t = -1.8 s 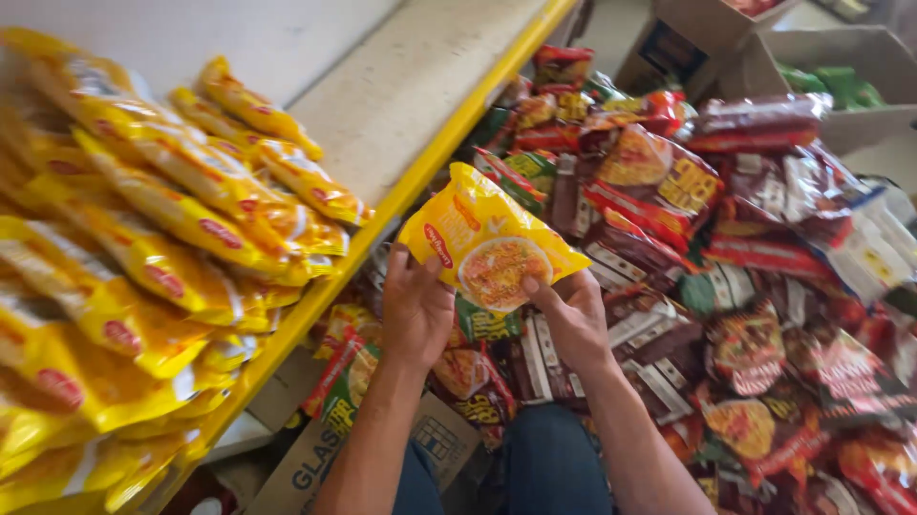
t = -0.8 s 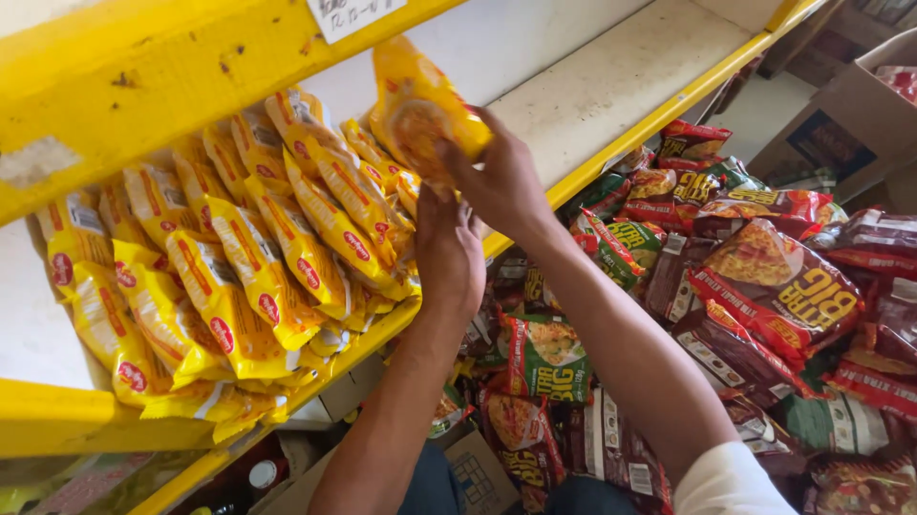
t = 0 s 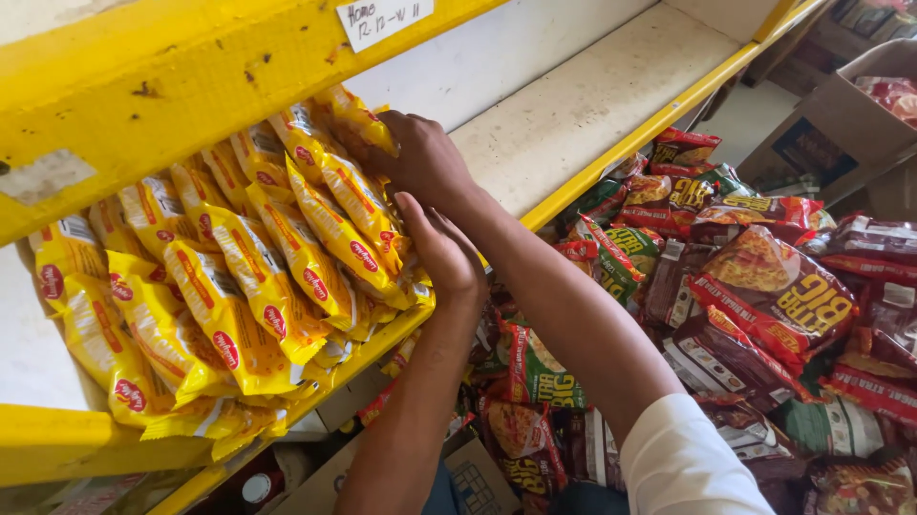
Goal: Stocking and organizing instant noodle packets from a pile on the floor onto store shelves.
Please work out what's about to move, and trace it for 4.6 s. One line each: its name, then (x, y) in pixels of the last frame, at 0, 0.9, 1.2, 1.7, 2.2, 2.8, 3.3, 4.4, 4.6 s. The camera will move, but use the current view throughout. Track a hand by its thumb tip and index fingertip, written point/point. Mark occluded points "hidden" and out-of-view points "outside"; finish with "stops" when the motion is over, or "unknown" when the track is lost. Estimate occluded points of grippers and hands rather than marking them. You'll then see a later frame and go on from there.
yellow Lucky Me noodle packet: (355, 123) (355, 133) (323, 109) (378, 152) (372, 138) (374, 160) (377, 158) (384, 167) hidden
left hand: (397, 199)/(415, 161) (506, 236)/(452, 170) (430, 152)/(411, 167) (388, 138)/(346, 110) (375, 153)/(339, 115) (365, 143)/(345, 120) (384, 132)/(360, 118) (393, 131)/(369, 106) (434, 143)/(403, 119)
right hand: (366, 158)/(370, 125) (392, 171)/(386, 136) (392, 169)/(388, 154) (388, 171)/(389, 147) (387, 178)/(387, 145) (391, 181)/(386, 142) (393, 182)/(388, 142) (403, 185)/(397, 140) (411, 187)/(413, 150)

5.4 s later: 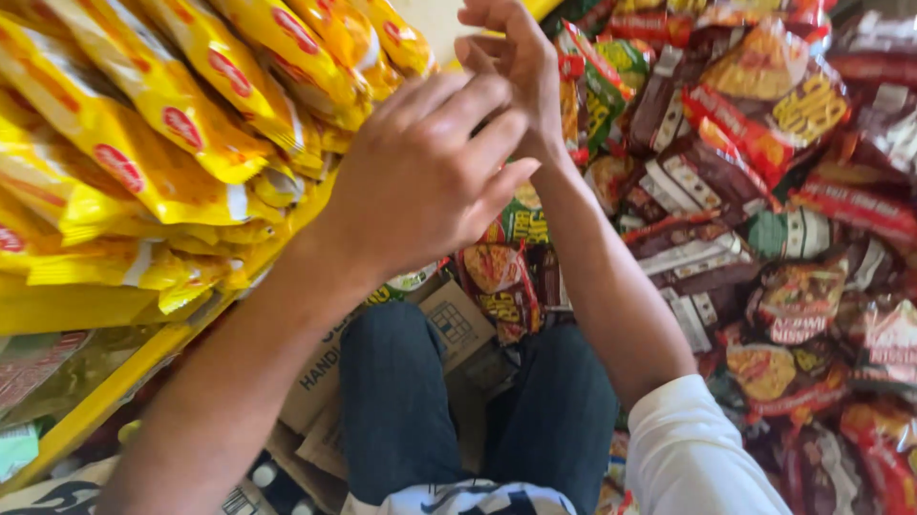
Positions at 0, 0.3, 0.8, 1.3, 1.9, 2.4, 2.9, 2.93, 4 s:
yellow Lucky Me noodle packet: hidden hidden (418, 187) (416, 186) (432, 197) (490, 188) (506, 175) (507, 175) (526, 151)
left hand: (526, 172)/(511, 132) (463, 213)/(454, 198) (406, 166)/(374, 156) (396, 159)/(381, 172) (409, 161)/(409, 176) (448, 145)/(463, 161) (458, 149)/(474, 151) (458, 149)/(474, 156) (480, 156)/(483, 137)
right hand: (480, 50)/(469, 19) (481, 163)/(483, 135) (450, 205)/(451, 190) (442, 213)/(443, 196) (448, 204)/(455, 194) (533, 171)/(526, 172) (559, 162)/(559, 169) (561, 161)/(561, 169) (560, 157)/(563, 144)

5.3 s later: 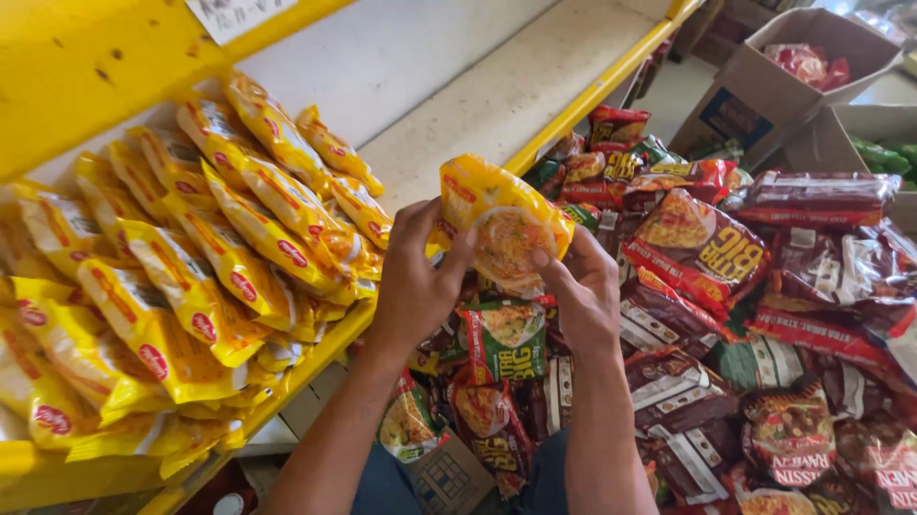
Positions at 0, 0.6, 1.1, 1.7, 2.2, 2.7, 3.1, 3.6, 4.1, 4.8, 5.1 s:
yellow Lucky Me noodle packet: (502, 222) (392, 154) (369, 180) (373, 189) (381, 193) (382, 194) (383, 195) (382, 193) (376, 198) (373, 200) (368, 199)
left hand: (472, 232)/(451, 199) (383, 147)/(315, 91) (358, 180)/(310, 136) (365, 172)/(308, 133) (364, 168)/(319, 128) (364, 170)/(323, 138) (361, 164)/(325, 124) (354, 164)/(321, 135) (356, 163)/(321, 132) stops
right hand: (536, 254)/(538, 225) (399, 220)/(407, 170) (381, 241)/(386, 195) (378, 242)/(377, 194) (402, 257)/(383, 198) (385, 249)/(380, 200) (385, 256)/(380, 200) (387, 250)/(381, 201) (383, 254)/(380, 200) (381, 255)/(378, 199) (389, 251)/(387, 198)

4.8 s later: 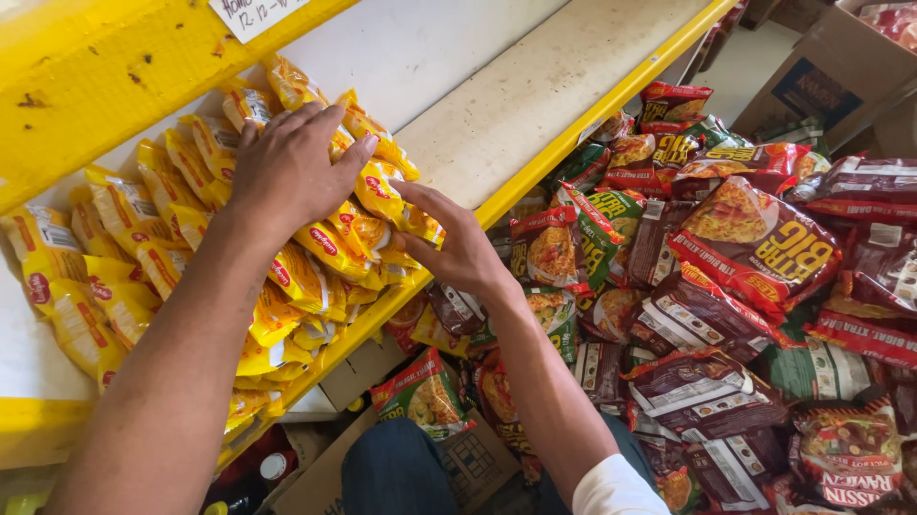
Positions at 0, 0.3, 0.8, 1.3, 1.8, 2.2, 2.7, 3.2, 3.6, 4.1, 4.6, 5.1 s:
yellow Lucky Me noodle packet: (377, 189) (369, 189) (320, 226) stops
yellow Lucky Me noodle packet: hidden hidden hidden hidden hidden (416, 314) (416, 314) (427, 323) (436, 330) (447, 339) (425, 331) (444, 356)
left hand: (370, 141)/(333, 102) (366, 138)/(333, 103) (400, 179)/(359, 138) (449, 282)/(412, 242) (433, 339)/(424, 328) (451, 347)/(449, 337) (454, 343)/(451, 311) (452, 341)/(446, 313) (451, 333)/(450, 330) (446, 336)/(441, 323) (421, 312)/(427, 322) (453, 319)/(448, 326)
right hand: (396, 242)/(392, 182) (403, 238)/(402, 181) (420, 222)/(426, 168) (434, 229)/(434, 191) (455, 278)/(453, 261) (450, 334)/(445, 328) (471, 375)/(465, 360) (507, 402)/(503, 375) (508, 384)/(501, 362) (460, 369)/(460, 349) (453, 348)/(445, 315) (465, 378)/(452, 338)

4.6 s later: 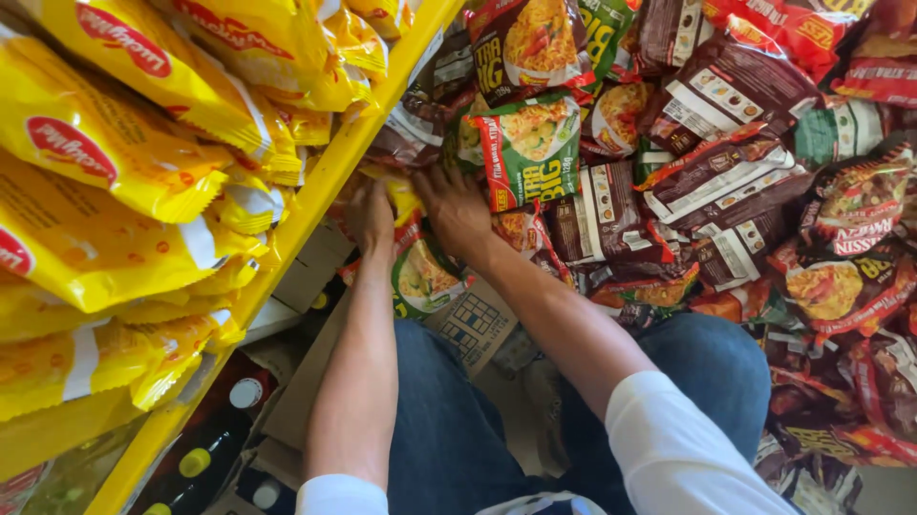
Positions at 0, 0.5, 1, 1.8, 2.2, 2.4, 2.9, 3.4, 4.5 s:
yellow Lucky Me noodle packet: (397, 193) (432, 213) (454, 196) (492, 141) (505, 136) (517, 117) (525, 99) (524, 93) outside
left hand: (381, 177)/(389, 190) (425, 175)/(418, 188) (431, 163)/(415, 137) (460, 184)/(453, 156) (399, 167)/(414, 177) (459, 149)/(477, 151) (464, 146)/(476, 149) (468, 147)/(472, 133) outside
right hand: (432, 209)/(416, 170) (458, 237)/(434, 193) (533, 213)/(499, 176) (530, 126)/(527, 105) (536, 111)/(527, 113) (542, 97)/(532, 99) (550, 80)/(532, 81) (560, 89)/(549, 80) outside

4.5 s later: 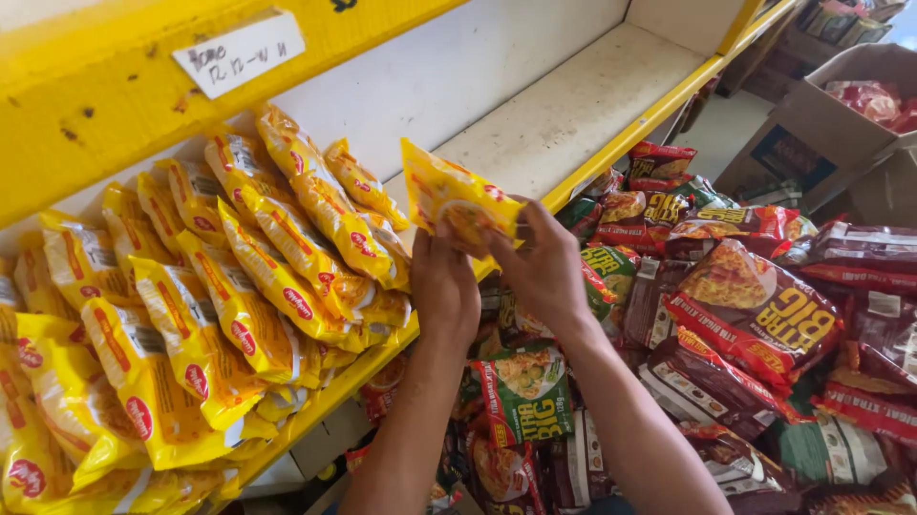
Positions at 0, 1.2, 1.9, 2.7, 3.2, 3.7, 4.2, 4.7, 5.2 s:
yellow Lucky Me noodle packet: (458, 203) (374, 170) stops
left hand: (438, 225)/(439, 204) (403, 210)/(386, 202) (413, 209)/(387, 212) (448, 255)/(416, 236) (408, 407)/(403, 382) (426, 463)/(444, 446) (433, 480)/(441, 465) (410, 373)/(401, 366) (404, 321)/(376, 318)
right hand: (487, 232)/(504, 202) (387, 214)/(398, 179) (398, 211)/(403, 182) (418, 226)/(419, 178) (461, 247)/(448, 217) (465, 260)/(442, 228) (460, 248)/(447, 237) (453, 255)/(447, 257) (446, 263)/(433, 265)

